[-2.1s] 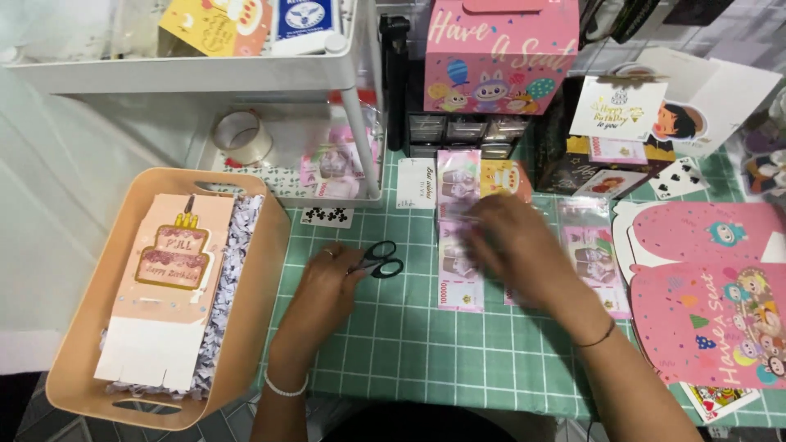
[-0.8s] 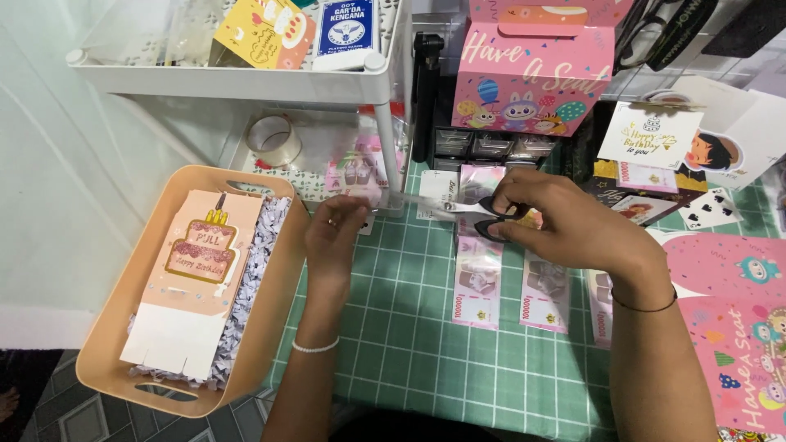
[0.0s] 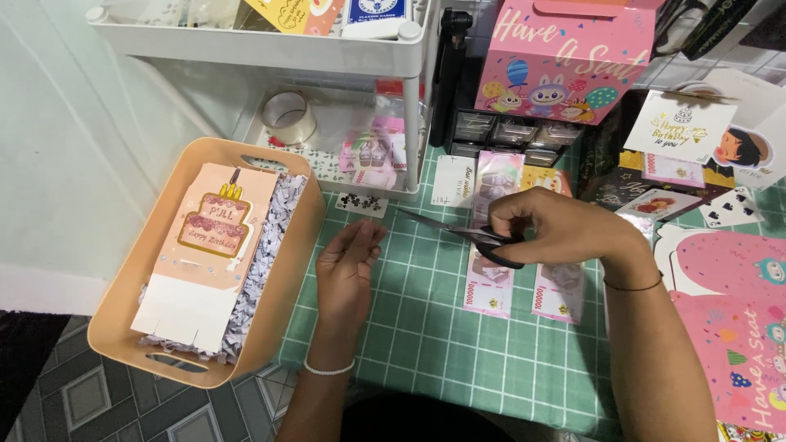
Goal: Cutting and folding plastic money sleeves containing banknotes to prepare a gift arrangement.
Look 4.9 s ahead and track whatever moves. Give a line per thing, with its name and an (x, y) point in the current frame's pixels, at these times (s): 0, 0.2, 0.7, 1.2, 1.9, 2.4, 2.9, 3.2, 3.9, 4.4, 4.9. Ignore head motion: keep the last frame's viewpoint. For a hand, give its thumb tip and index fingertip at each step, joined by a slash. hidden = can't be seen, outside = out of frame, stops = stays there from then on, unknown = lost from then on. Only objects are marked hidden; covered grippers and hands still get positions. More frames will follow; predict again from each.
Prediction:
black-handled scissors: (467, 233) (459, 236) (465, 234) (421, 231) stops
piece of clear tape: (381, 223) (381, 226) (374, 222) (373, 219) (373, 217) (373, 216) (371, 213) (372, 213) (372, 212) (370, 212) (366, 218)
right hand: (494, 257)/(515, 252) (482, 261)/(505, 251) (484, 256)/(511, 247) (444, 256)/(470, 247) (438, 251)/(464, 242) stops

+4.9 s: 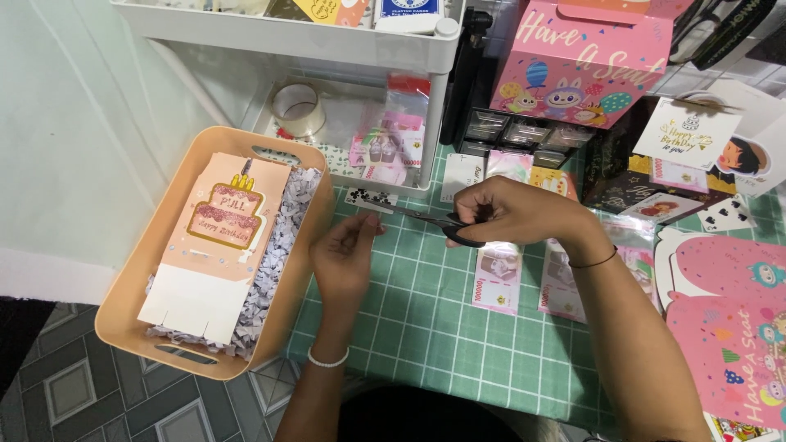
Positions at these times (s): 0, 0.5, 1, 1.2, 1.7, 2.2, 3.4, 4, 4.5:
black-handled scissors: (435, 220) (436, 225) (432, 236) (415, 226) (400, 224) (393, 222) stops
pink banknote in a clear sleeve: (558, 280) (558, 280) (558, 280) (558, 280) (558, 280) (558, 280) (558, 280) (638, 280) outside
piece of clear tape: (381, 211) hidden hidden hidden hidden (423, 214) (656, 155) (675, 153) (664, 187)
left hand: (373, 220)/(377, 219) (369, 229)/(373, 225) (368, 230)/(373, 227) (357, 234)/(364, 229) (365, 234)/(372, 221) (413, 238)/(418, 223) (544, 245)/(545, 226) (552, 246)/(567, 238) (621, 241)/(604, 136)
right hand: (454, 239)/(479, 240) (447, 246)/(467, 253) (441, 255)/(461, 264) (435, 241)/(446, 242) (421, 236)/(420, 227) (422, 227)/(424, 210) (657, 163)/(675, 159) (666, 174)/(702, 139) (651, 210)/(741, 89)

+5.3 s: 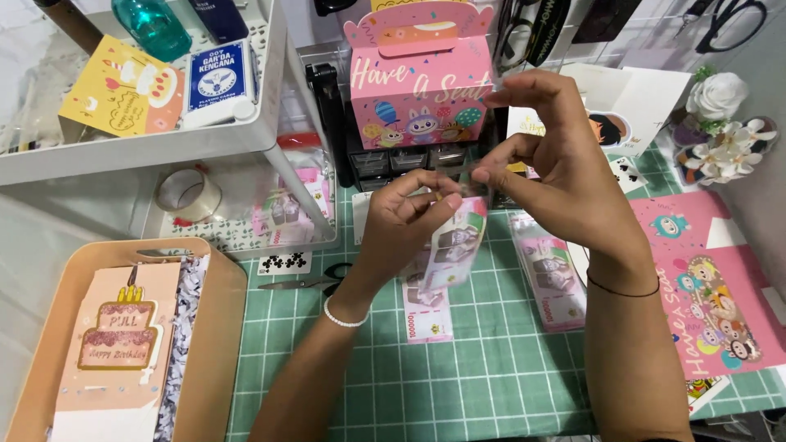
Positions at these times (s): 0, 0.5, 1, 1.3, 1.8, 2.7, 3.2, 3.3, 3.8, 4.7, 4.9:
pink banknote in a clear sleeve: (456, 243) (457, 258) (448, 246) (446, 245) (446, 246) (403, 263) (387, 269) stops
piece of clear tape: (472, 179) (463, 191) (455, 188) (456, 183) (449, 181) (417, 185) (410, 202) stops
left hand: (457, 202)/(457, 196) (460, 214)/(464, 217) (462, 210)/(452, 164) (464, 212)/(454, 162) (457, 204)/(446, 152) (407, 220)/(411, 220) (400, 218)/(402, 213) (400, 216)/(402, 215) (404, 219)/(404, 211) (402, 217)/(403, 211) (398, 214)/(400, 209)
right hand: (480, 173)/(506, 89) (466, 181)/(483, 104) (450, 201)/(468, 115) (466, 177)/(469, 112) (459, 181)/(456, 114) (433, 186)/(428, 181) (421, 200)/(417, 198) (420, 197)/(419, 193) (415, 200)/(417, 204) stops

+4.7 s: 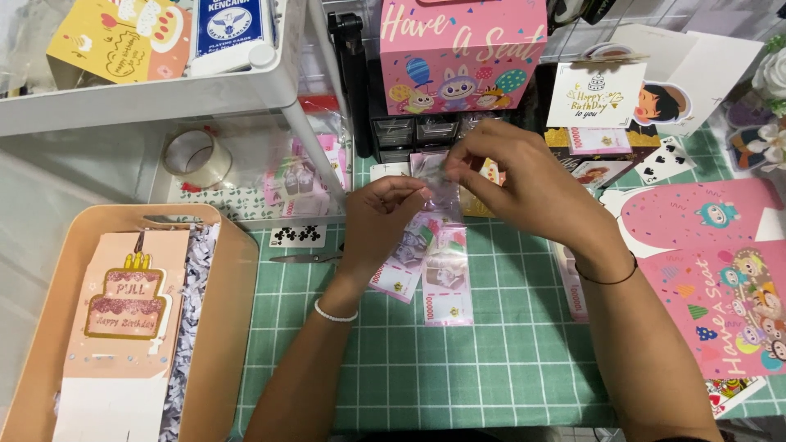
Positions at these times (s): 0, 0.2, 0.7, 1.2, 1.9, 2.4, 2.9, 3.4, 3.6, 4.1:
left hand: (429, 193)/(429, 186) (425, 189)/(426, 184) (426, 189)/(426, 178) (428, 192)/(428, 179) (421, 185)/(431, 179) (421, 186)/(431, 180) (424, 185)/(432, 182) (418, 182)/(424, 178) (407, 174)/(416, 170) (409, 188)/(411, 175)
right hand: (451, 170)/(452, 178) (448, 167)/(448, 174) (439, 179)/(441, 183) (436, 180)/(440, 181) (437, 180)/(443, 182) (438, 181)/(442, 181) (438, 179)/(442, 181) (443, 165)/(438, 147) (443, 168)/(449, 143) (428, 197)/(428, 185)

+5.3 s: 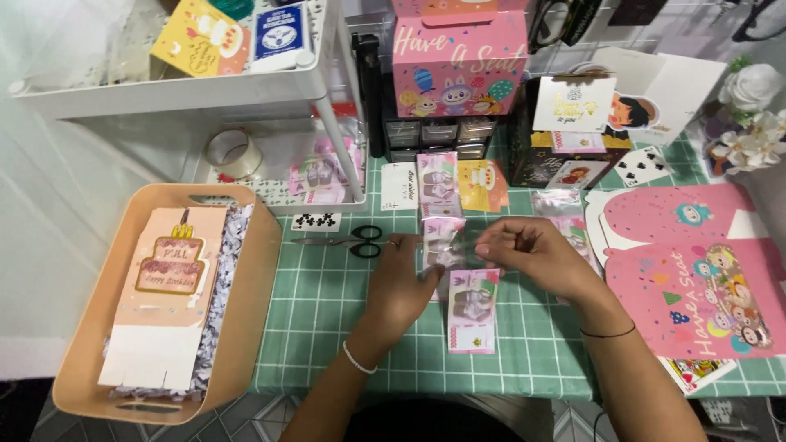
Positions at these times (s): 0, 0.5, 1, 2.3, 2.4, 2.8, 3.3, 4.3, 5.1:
pink banknote in a clear sleeve: (472, 311) (472, 311) (472, 311) (446, 261) stops
strip of sleeved pink banknotes: (443, 241) (441, 230) (437, 187) (445, 193) stops
left hand: (438, 265)/(418, 239) (435, 235)/(428, 228) (426, 185)/(422, 177) (429, 201)/(426, 187) (431, 200)/(428, 187) (437, 209)/(430, 187) (433, 208)/(426, 187) stops
right hand: (482, 252)/(478, 246) (467, 254)/(459, 236) (453, 210)/(448, 196) (452, 214)/(460, 195) (452, 213)/(460, 196) (453, 213)/(461, 196) (455, 209)/(462, 197) stops

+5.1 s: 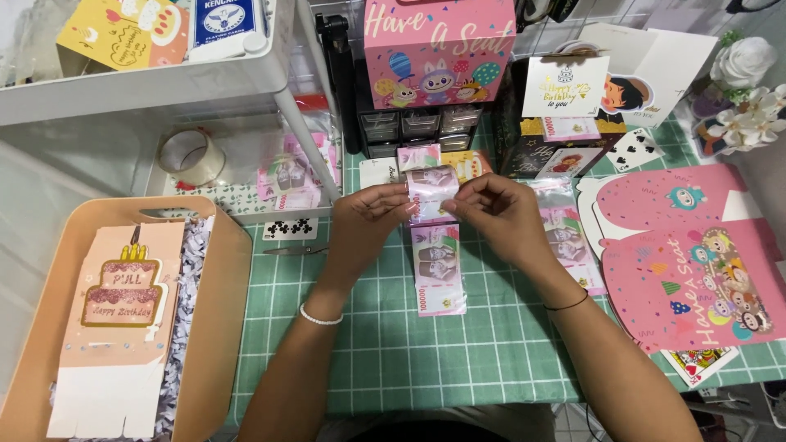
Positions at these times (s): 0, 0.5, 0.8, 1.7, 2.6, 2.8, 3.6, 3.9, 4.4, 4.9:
pink banknote in a clear sleeve: (438, 270) (440, 269) (439, 269) (434, 272) (432, 277) (431, 278) (435, 282) (435, 290) (434, 281) (451, 289)
right hand: (446, 208)/(453, 199) (449, 207)/(456, 200) (449, 208)/(457, 201) (450, 209)/(456, 197) (446, 215)/(450, 204) (435, 212)/(438, 203) (444, 207)/(445, 207) (440, 209)/(444, 211) (457, 222)/(453, 200) (465, 293)/(459, 281)

